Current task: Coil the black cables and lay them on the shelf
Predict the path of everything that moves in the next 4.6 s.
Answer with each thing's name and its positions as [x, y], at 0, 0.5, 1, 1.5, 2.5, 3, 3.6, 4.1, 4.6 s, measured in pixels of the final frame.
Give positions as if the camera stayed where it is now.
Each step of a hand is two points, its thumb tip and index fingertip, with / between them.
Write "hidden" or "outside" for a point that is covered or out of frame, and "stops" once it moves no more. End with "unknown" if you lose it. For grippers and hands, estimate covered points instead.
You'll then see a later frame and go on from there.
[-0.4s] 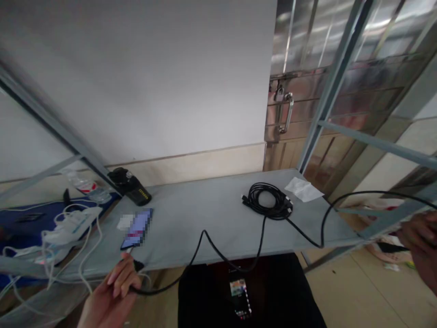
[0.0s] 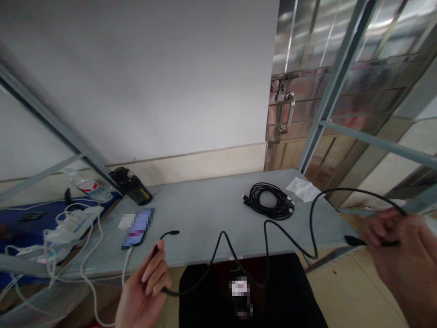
black cable: [263, 251] [212, 271] [215, 258] [240, 212] [217, 229] [211, 214] [203, 211] stops
left hand: [159, 258]/[155, 246] [195, 255]/[202, 247] [208, 256]/[216, 247] [180, 245]/[187, 231] [209, 227]/[208, 226] [200, 219]/[194, 211] [213, 227]/[210, 225] [211, 225]/[208, 218] [211, 225]/[207, 217]

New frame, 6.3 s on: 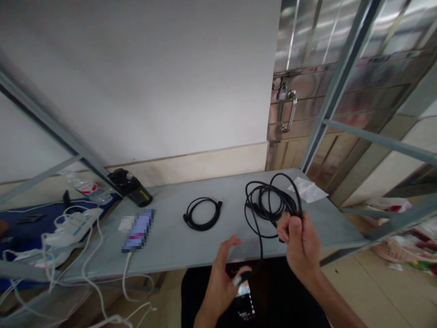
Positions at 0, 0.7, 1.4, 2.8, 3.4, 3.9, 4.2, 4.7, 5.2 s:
black cable: hidden [265, 212] [246, 221] [210, 229] [229, 226] [197, 225] [181, 228] [175, 236] [178, 239]
black cable: hidden hidden hidden [261, 218] [256, 221] [254, 230] [257, 233] [270, 202] [254, 208]
left hand: [243, 264]/[235, 237] [250, 264]/[252, 257] [222, 232]/[237, 228] [183, 221]/[195, 220] [237, 226]/[245, 229] [188, 225]/[196, 228] [158, 242]/[162, 250] [152, 250]/[160, 259] [158, 256]/[164, 268]

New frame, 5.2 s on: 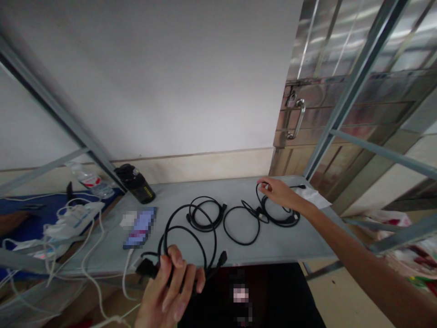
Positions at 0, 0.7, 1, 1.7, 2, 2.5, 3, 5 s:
black cable: [187, 239] [225, 231] [227, 233] [248, 234] [250, 241] [266, 242] [275, 248] [234, 247]
left hand: [167, 255]/[173, 268] [217, 234]/[226, 246] [215, 230]/[228, 242] [193, 232]/[209, 226] [191, 244]/[198, 235] [165, 246]/[181, 236] [166, 246]/[183, 240] unknown
right hand: [259, 187]/[256, 183] [244, 249]/[239, 223] [243, 262]/[244, 263] [291, 231]/[302, 236] [313, 222]/[314, 222] [421, 205]/[398, 215] outside/[435, 221] [221, 300]/[228, 272]

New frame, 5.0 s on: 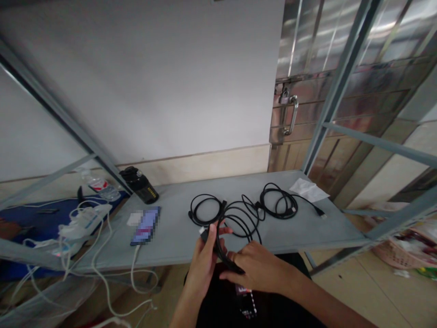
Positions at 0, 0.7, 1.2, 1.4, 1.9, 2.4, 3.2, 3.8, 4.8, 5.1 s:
black cable: [232, 237] [201, 207] [201, 210] [201, 209] [198, 210] stops
right hand: [220, 284]/[227, 261] [208, 222]/[209, 218] [215, 221]/[209, 216] [221, 222]/[217, 211] [241, 234]/[239, 230] [288, 214]/[298, 196] [298, 218]/[295, 209] [311, 212]/[312, 200] [434, 180]/[408, 157] unknown

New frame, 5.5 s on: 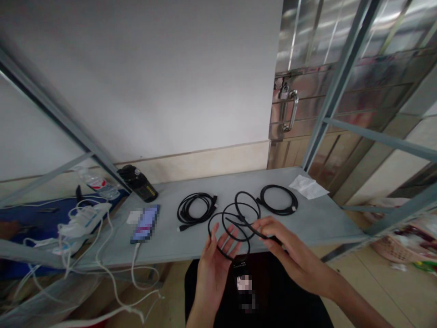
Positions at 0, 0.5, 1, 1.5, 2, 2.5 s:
black cable: [236, 225] [232, 229] [231, 236] [230, 225] [252, 221] [216, 215]
left hand: [217, 233]/[218, 223] [216, 231]/[227, 230] [214, 239]/[230, 240] [213, 228]/[225, 238] [241, 229]/[244, 229] [208, 204]/[208, 200]
right hand: [267, 243]/[256, 239] [256, 254]/[232, 248] unknown

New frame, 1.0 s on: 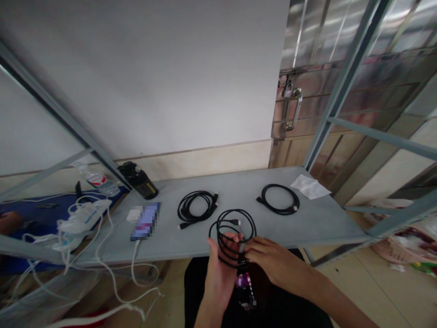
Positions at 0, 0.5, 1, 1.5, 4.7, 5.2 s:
black cable: [233, 235] [232, 223] [255, 220] [217, 213] [209, 206] [206, 201]
left hand: [215, 238]/[232, 239] [215, 226]/[227, 237] [244, 228]/[246, 228] [209, 202]/[210, 199] [222, 235]/[217, 234] [204, 212]/[203, 214]

